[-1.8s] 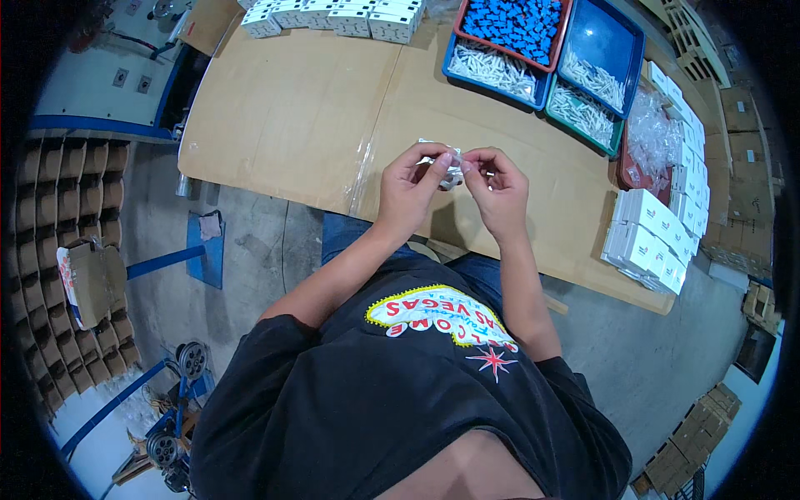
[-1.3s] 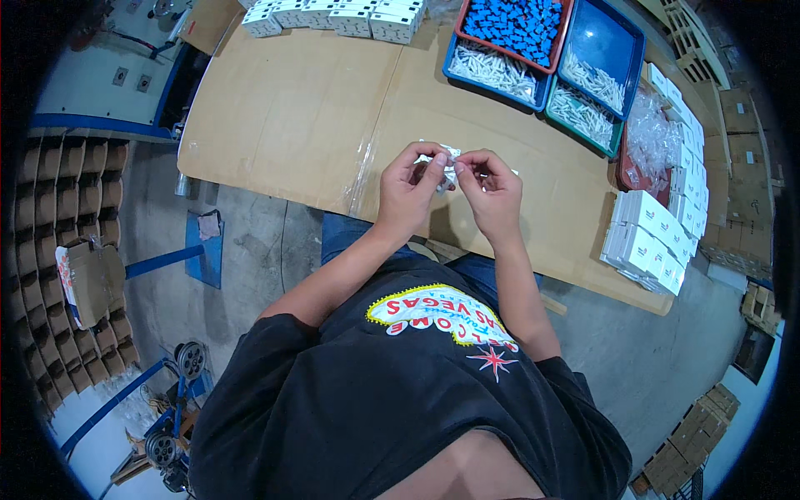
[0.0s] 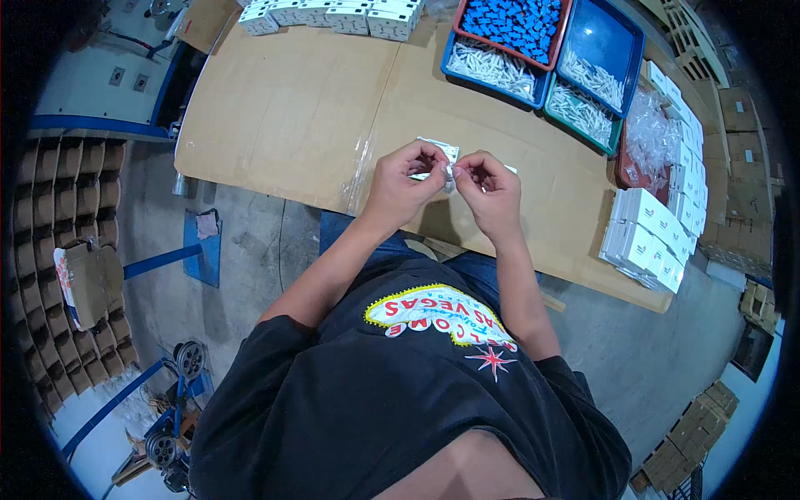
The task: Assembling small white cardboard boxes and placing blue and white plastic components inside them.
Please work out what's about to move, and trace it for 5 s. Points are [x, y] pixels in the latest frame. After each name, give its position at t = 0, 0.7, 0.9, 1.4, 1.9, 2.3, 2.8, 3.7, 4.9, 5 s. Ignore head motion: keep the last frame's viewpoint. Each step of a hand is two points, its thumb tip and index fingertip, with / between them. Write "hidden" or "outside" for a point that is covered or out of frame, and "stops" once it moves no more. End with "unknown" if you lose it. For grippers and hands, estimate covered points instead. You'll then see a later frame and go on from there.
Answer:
small clear bag of white parts: [448, 177] [446, 180] [435, 171] [431, 163] [434, 165] [435, 164] [432, 163] [434, 161] [443, 161] [443, 161]
left hand: [444, 168]/[444, 160] [444, 172]/[445, 165] [425, 145]/[436, 149] [426, 155]/[432, 150] [426, 167]/[424, 159] [424, 163]/[424, 156] [422, 161]/[422, 155] [423, 162]/[419, 155] [438, 189]/[422, 132] [439, 189]/[423, 132]
right hand: [454, 172]/[455, 170] [455, 174]/[455, 173] [454, 169]/[451, 167] [445, 168]/[444, 162] [443, 169]/[442, 163] [444, 169]/[444, 162] [445, 170]/[446, 165] [447, 172]/[447, 168] [476, 165]/[471, 159] [480, 164]/[475, 158]

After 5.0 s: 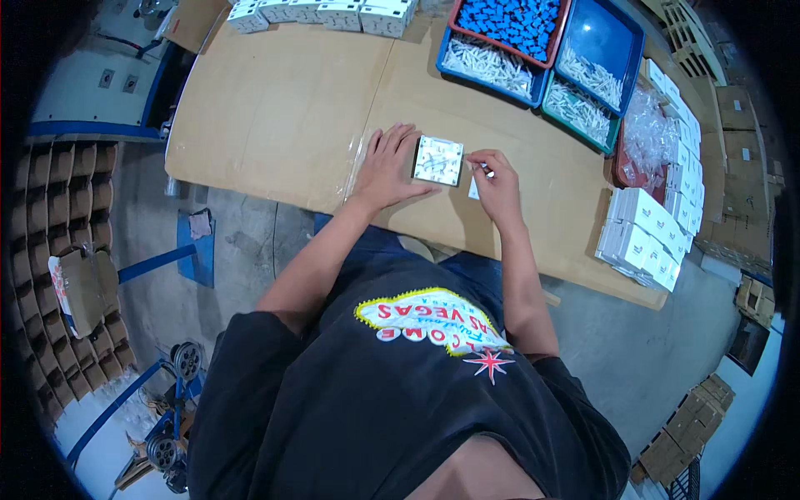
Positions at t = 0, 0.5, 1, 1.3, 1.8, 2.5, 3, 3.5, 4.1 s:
small blue plastic connector: hidden hidden hidden outside outside [549, 18] [534, 54] [517, 67] [474, 95]
right hand: [475, 165]/[470, 160] [516, 62]/[515, 50] outside outside outside [562, 35]/[542, 7] [547, 68]/[531, 57] [538, 83]/[513, 54] [488, 106]/[478, 88]

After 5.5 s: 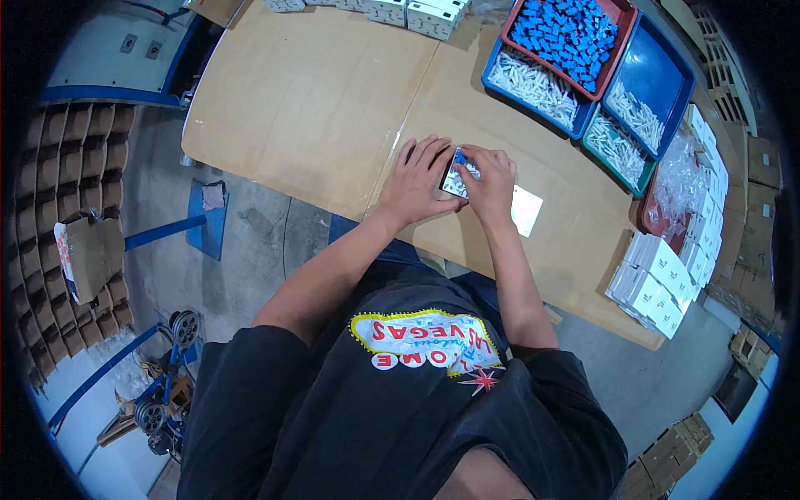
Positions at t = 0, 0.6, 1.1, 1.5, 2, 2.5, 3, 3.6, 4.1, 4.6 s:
small clear bag of white parts: [469, 180] [469, 180] [469, 180] [468, 189] [467, 203] [476, 210] hidden hidden hidden hidden
white square box base: [458, 177] [458, 177] [467, 175] [453, 178] [466, 198] [477, 206] [474, 205] [475, 209] [474, 208] [477, 200]
white square lid with logo: [525, 210] [525, 210] [520, 207] [545, 225] [557, 228] [550, 241] [505, 247] [500, 240] [500, 238] [500, 232]
small blue plastic connector: [460, 157] [458, 158] [458, 158] [457, 162] [490, 187] [500, 203] hidden hidden hidden hidden
left hand: [461, 201]/[454, 148] [461, 202]/[453, 147] [461, 197]/[451, 143] [444, 170]/[458, 157] [447, 165]/[492, 166] [461, 167]/[501, 183] [471, 171]/[500, 191] [472, 174]/[502, 193] [466, 174]/[493, 194] [462, 167]/[493, 178]
right hand: [458, 168]/[464, 153] [488, 179]/[494, 161] [515, 214]/[537, 213] [552, 216]/[564, 209] [585, 216]/[561, 179] [541, 216]/[539, 176] [469, 237]/[491, 188] [467, 240]/[487, 192] [467, 237]/[482, 194] [481, 239]/[497, 177]

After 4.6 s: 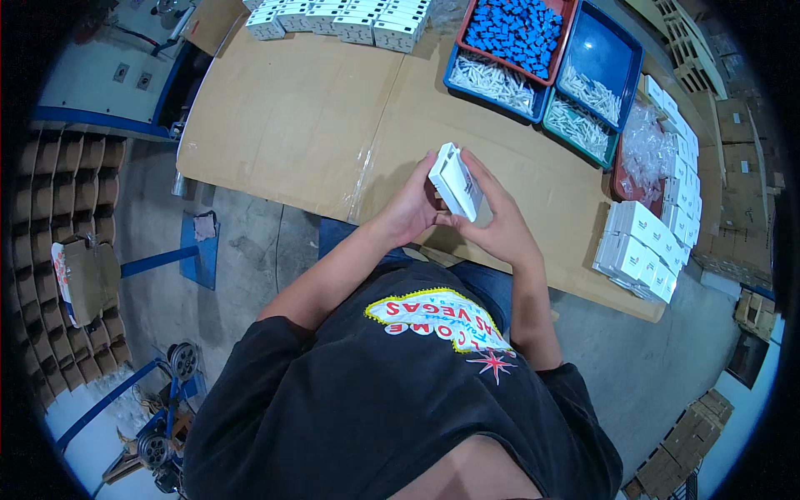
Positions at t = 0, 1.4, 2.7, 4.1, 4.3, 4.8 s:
white square lid with logo: [464, 182] [498, 153] [453, 164] [444, 173] [443, 171] [479, 163]
left hand: [432, 154]/[462, 164] [409, 149]/[464, 164] [419, 152]/[463, 165] [423, 158]/[461, 171] [422, 158]/[459, 171] [430, 151]/[472, 169]
right hand: [457, 215]/[462, 155] [506, 155]/[502, 137] [461, 160]/[440, 157] [448, 179]/[436, 166] [446, 181]/[434, 167] [493, 160]/[470, 149]

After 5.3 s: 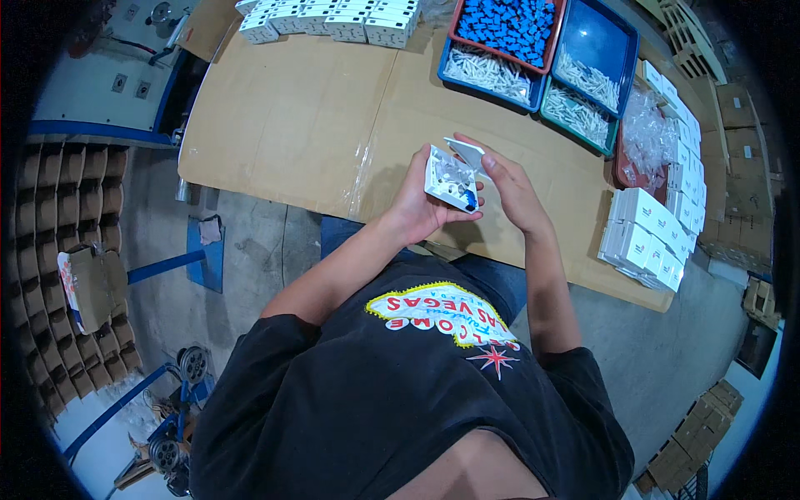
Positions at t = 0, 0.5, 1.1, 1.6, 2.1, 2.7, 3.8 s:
small clear bag of white parts: [450, 175] [451, 176] [452, 180] [462, 183] [460, 190] hidden hidden
white square lid with logo: [466, 152] [454, 157] [458, 163] [469, 168] [465, 177] [455, 197] [464, 175]
small blue plastic connector: [470, 199] [471, 200] [472, 205] [480, 212] [479, 218] hidden hidden
left hand: [426, 145]/[471, 162] [429, 145]/[471, 160] [428, 146]/[469, 164] [437, 149]/[480, 170] [437, 153]/[481, 170] [432, 156]/[472, 173] [457, 154]/[473, 161]
right hand: [482, 156]/[458, 140] [468, 163]/[447, 146] [469, 175]/[453, 154] [486, 176]/[465, 156] [478, 195]/[465, 162] [454, 211]/[454, 170] [453, 213]/[479, 142]

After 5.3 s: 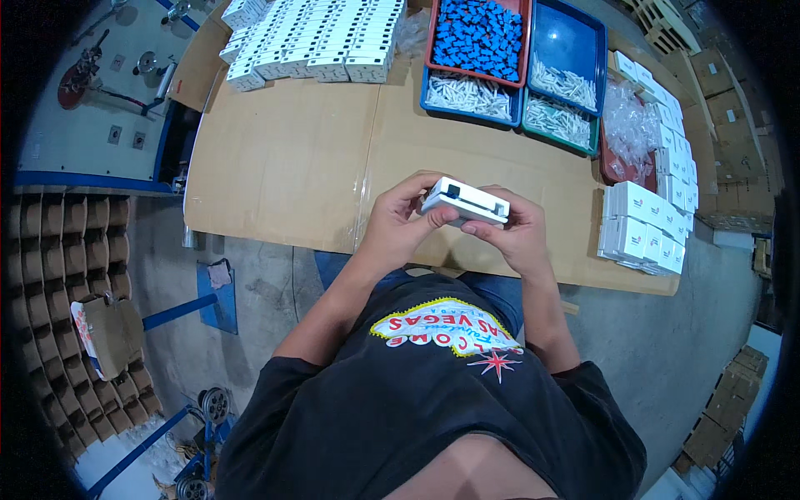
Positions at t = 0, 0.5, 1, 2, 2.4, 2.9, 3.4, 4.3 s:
white square box base: [464, 206] [464, 209] [456, 198] [459, 157] [367, 26] outside outside outside
white square lid with logo: [471, 195] [467, 200] [448, 215] [462, 148] [369, 18] outside outside outside
left hand: [452, 212]/[450, 178] [448, 222]/[450, 191] [434, 192]/[440, 182] [352, 177]/[335, 164] [361, 185]/[338, 169] [368, 198]/[344, 180] [373, 206]/[353, 189] [370, 203]/[350, 186]
right hand: [466, 227]/[470, 195] [464, 228]/[468, 204] [464, 219]/[458, 201] [462, 162]/[468, 149] [381, 24]/[384, 6] outside outside outside

